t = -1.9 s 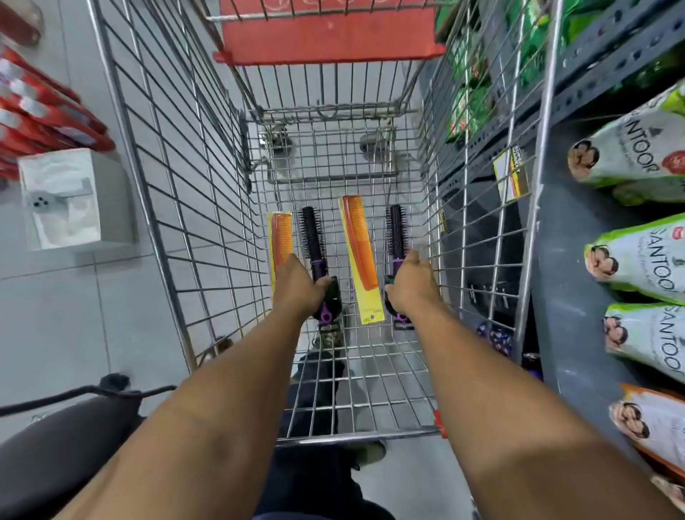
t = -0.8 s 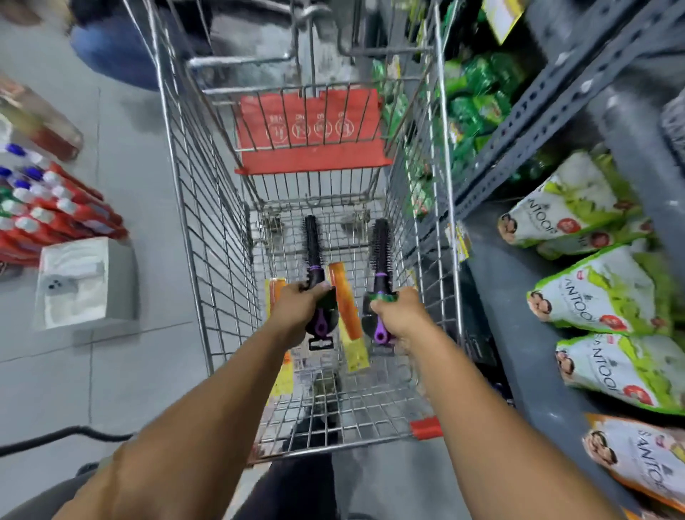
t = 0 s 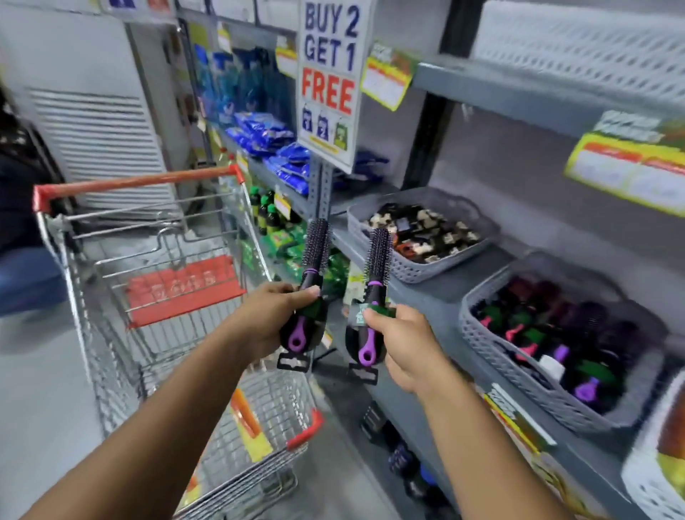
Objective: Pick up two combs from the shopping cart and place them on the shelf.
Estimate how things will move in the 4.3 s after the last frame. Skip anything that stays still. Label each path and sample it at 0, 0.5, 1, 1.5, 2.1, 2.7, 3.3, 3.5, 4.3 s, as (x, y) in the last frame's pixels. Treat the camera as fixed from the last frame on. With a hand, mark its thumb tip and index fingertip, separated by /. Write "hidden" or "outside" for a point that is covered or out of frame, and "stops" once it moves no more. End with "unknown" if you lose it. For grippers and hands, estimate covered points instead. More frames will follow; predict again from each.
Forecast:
black and purple round hairbrush: (307, 292) (485, 283) (531, 281) (513, 299) stops
black and purple round hairbrush: (374, 298) (562, 307) (586, 304) (544, 315) stops
left hand: (321, 295)/(317, 302) (498, 292)/(490, 292) (534, 294)/(527, 289) (506, 305)/(499, 298) (503, 304)/(498, 306) (504, 304)/(500, 306) (487, 282)/(497, 290) (454, 251)/(461, 246) (182, 311)/(179, 304)
right hand: (361, 315)/(361, 317) (540, 315)/(545, 313) (572, 308)/(584, 312) (536, 326)/(542, 325) (536, 324)/(538, 326) (536, 329)/(543, 321) (544, 302)/(558, 300) (524, 281)/(528, 277) (271, 287)/(279, 276)

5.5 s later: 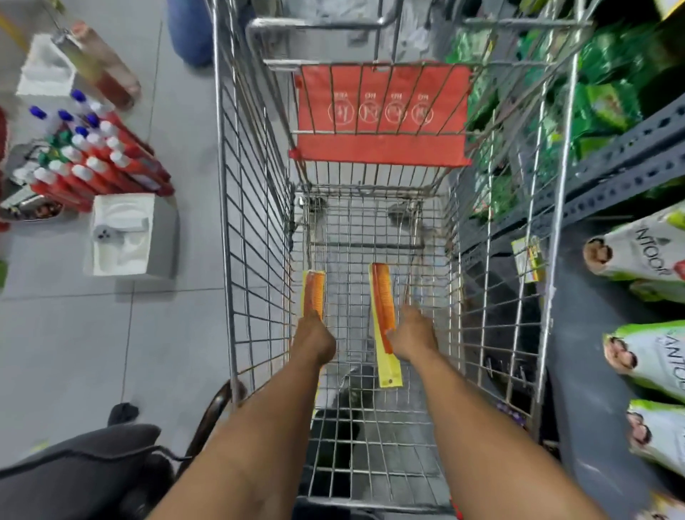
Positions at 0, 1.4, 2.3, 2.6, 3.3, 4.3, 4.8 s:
orange comb in yellow packet: (312, 319) (338, 297) outside hidden hidden hidden hidden
orange comb in yellow packet: (384, 324) (412, 301) outside hidden hidden hidden hidden
left hand: (323, 337)/(312, 315) (342, 293)/(345, 297) outside unknown
right hand: (396, 330)/(402, 310) (415, 309)/(408, 310) outside unknown

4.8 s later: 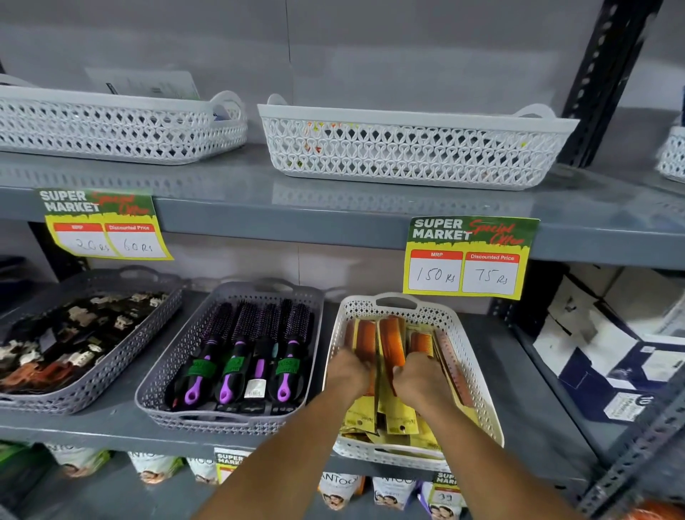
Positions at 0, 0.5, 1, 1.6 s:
left hand: (366, 363)/(360, 360) (380, 368)/(365, 353) (382, 370)/(356, 351) (390, 353)/(365, 332)
right hand: (396, 364)/(403, 374) (396, 367)/(415, 348) (396, 363)/(412, 349) (404, 356)/(426, 332)

